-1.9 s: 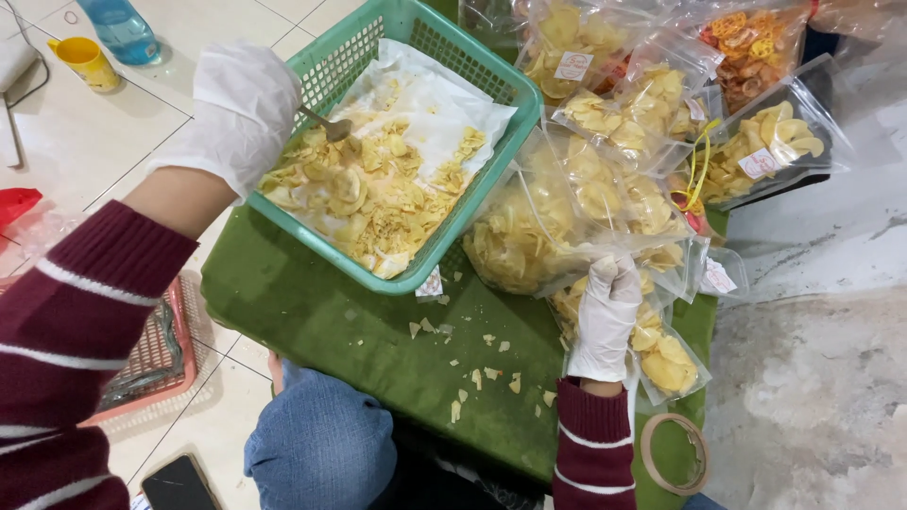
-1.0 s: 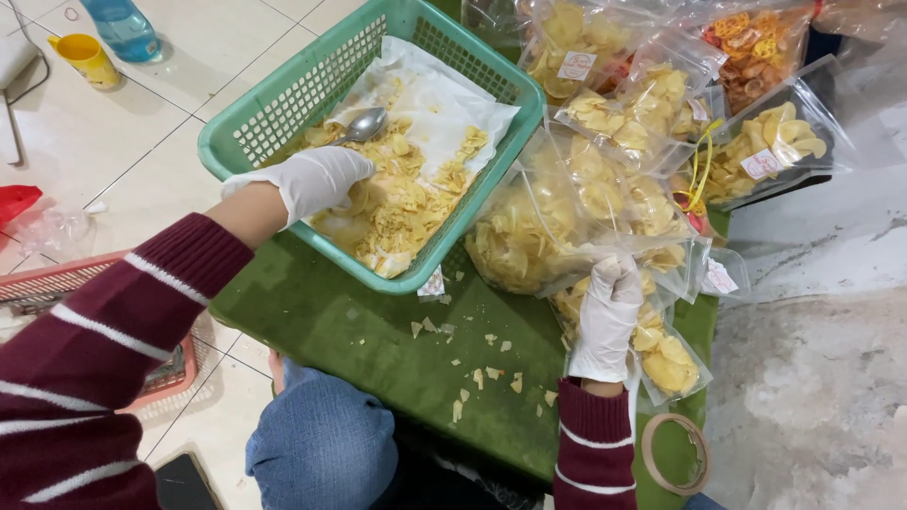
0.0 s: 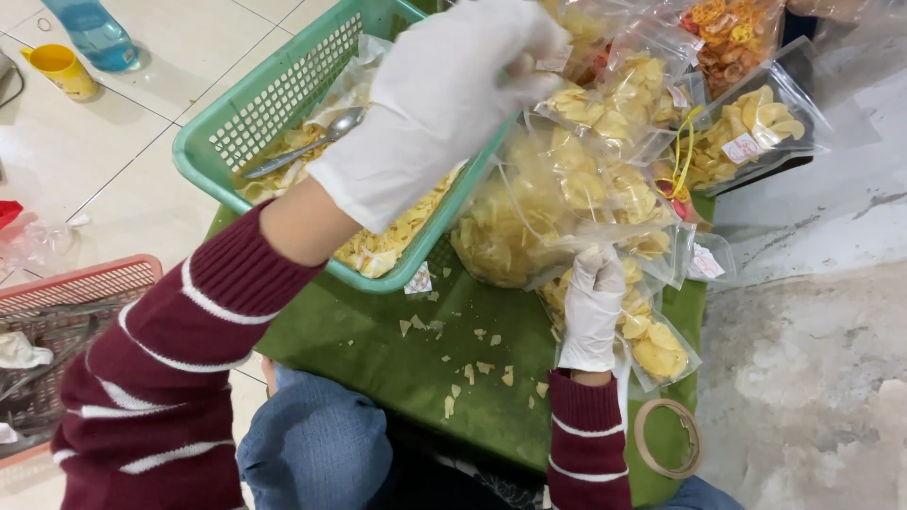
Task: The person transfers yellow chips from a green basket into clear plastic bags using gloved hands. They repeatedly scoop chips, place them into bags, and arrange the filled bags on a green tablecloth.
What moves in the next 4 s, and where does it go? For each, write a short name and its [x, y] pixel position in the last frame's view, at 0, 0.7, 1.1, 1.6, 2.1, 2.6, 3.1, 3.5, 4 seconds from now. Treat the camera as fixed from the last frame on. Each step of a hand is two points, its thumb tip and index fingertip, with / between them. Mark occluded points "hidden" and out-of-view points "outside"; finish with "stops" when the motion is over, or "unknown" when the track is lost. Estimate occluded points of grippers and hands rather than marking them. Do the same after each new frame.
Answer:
handful of yellow chips: hidden [384, 215] [406, 98] [628, 159] hidden hidden hidden hidden hidden
left hand: [547, 97]/[540, 69] [379, 223]/[389, 197] [415, 112]/[423, 119] [624, 154]/[625, 142] [596, 173]/[584, 178] [580, 195]/[586, 173] [606, 170]/[620, 162] [461, 118]/[466, 118] [466, 137]/[461, 129]
right hand: [593, 249]/[570, 253] [593, 251]/[577, 249] [594, 247]/[573, 258] [589, 248]/[579, 270] [586, 247]/[563, 252] [587, 245]/[567, 261] [586, 247]/[569, 259] [590, 244]/[577, 254] [587, 248]/[575, 239]

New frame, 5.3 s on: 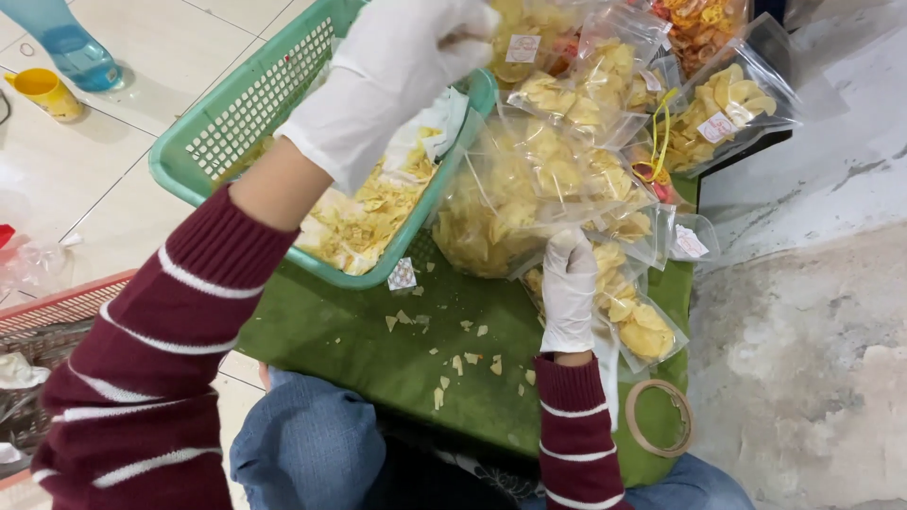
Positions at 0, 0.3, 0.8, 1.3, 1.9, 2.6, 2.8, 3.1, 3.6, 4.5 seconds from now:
handful of yellow chips: hidden hidden hidden hidden hidden hidden [349, 150] [350, 152] [428, 18] hidden
left hand: [479, 57]/[478, 59] [422, 162]/[424, 137] [415, 155]/[417, 147] [415, 75]/[426, 74] [577, 158]/[609, 118] [336, 188]/[369, 129] [349, 187]/[352, 144] [347, 169]/[348, 140] [432, 61]/[452, 36] [360, 256]/[398, 189]
right hand: [565, 233]/[552, 255] [562, 235]/[557, 224] [563, 235]/[552, 225] [566, 233]/[547, 251] [564, 238]/[549, 243] [564, 239]/[557, 226] [564, 240]/[560, 226] [565, 239]/[555, 224] [564, 238]/[544, 240] [555, 236]/[551, 224]

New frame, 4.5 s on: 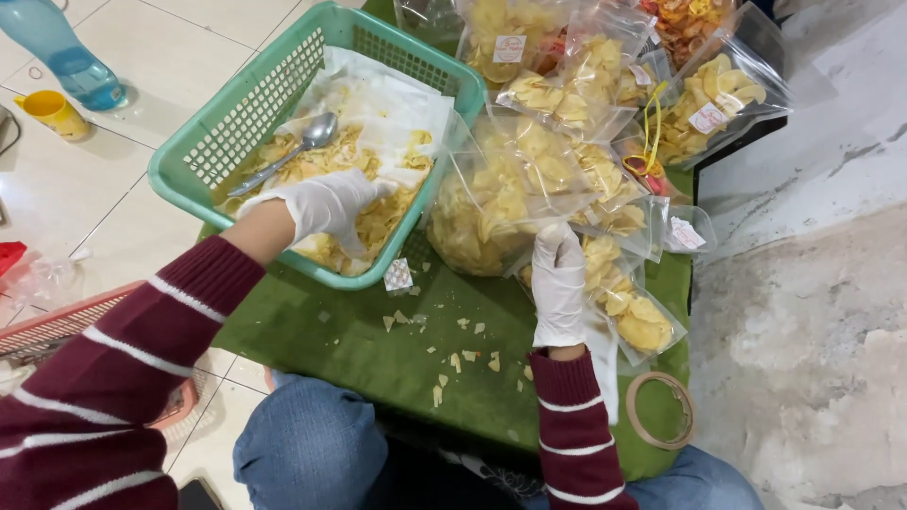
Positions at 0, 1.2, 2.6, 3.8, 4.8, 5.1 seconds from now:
handful of yellow chips: hidden hidden hidden [370, 241] [397, 80] [524, 89]
left hand: [358, 256]/[393, 190] [518, 120]/[540, 115] [512, 141]/[537, 139] [364, 271]/[387, 226] [385, 106]/[396, 108] [498, 105]/[508, 105]
right hand: [548, 228]/[543, 217] [550, 225]/[526, 222] [549, 230]/[523, 232] [545, 226]/[539, 213] [553, 228]/[531, 241] [553, 229]/[515, 234]

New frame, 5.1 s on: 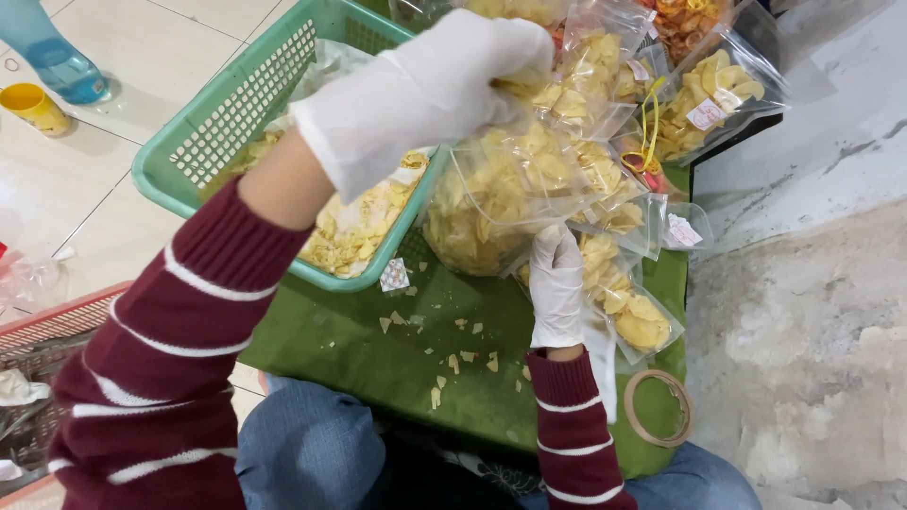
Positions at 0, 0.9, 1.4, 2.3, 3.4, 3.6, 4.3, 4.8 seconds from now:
white paper liner: [354, 215] [354, 215] [354, 215] [354, 215] [351, 164] [342, 144] [353, 171] [345, 176]
handful of yellow chips: hidden hidden hidden [353, 243] [328, 181] [333, 106] [324, 167] [381, 53]
left hand: [494, 101]/[504, 102] [454, 110]/[472, 120] [290, 229]/[292, 197] [334, 269]/[369, 236] [331, 189]/[345, 172] [343, 130]/[347, 128] [333, 173]/[334, 165] [387, 49]/[380, 76]
right hand: [550, 228]/[511, 233] [547, 228]/[540, 251] [548, 230]/[546, 216] [550, 233]/[543, 221] [548, 234]/[546, 219] [547, 227]/[541, 253] [547, 233]/[545, 218] [547, 228]/[539, 252]

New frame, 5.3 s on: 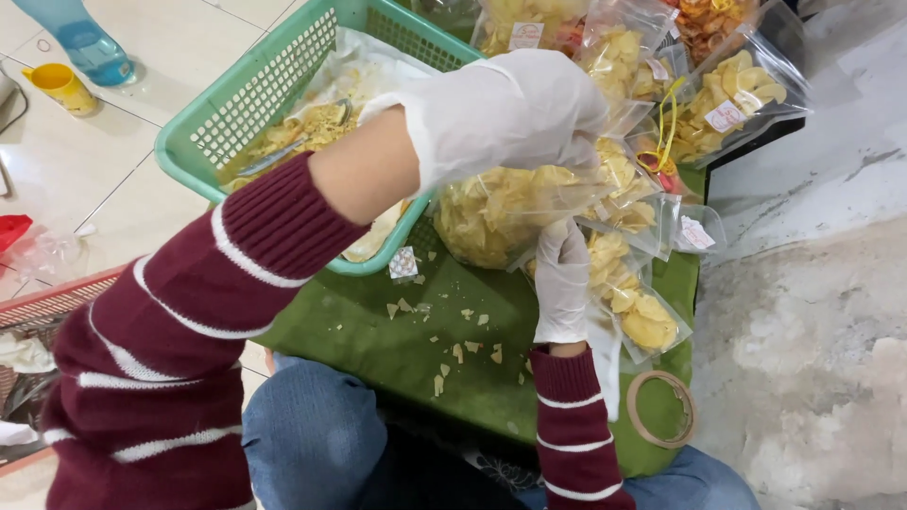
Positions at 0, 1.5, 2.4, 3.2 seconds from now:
white paper liner: [354, 92] [367, 155] stops
left hand: [589, 153]/[558, 145] [365, 164]/[373, 121] [326, 210]/[334, 193] [331, 207]/[330, 201]
right hand: [556, 221]/[540, 203] [562, 230]/[555, 221] [560, 227]/[556, 212] [557, 224]/[543, 241]

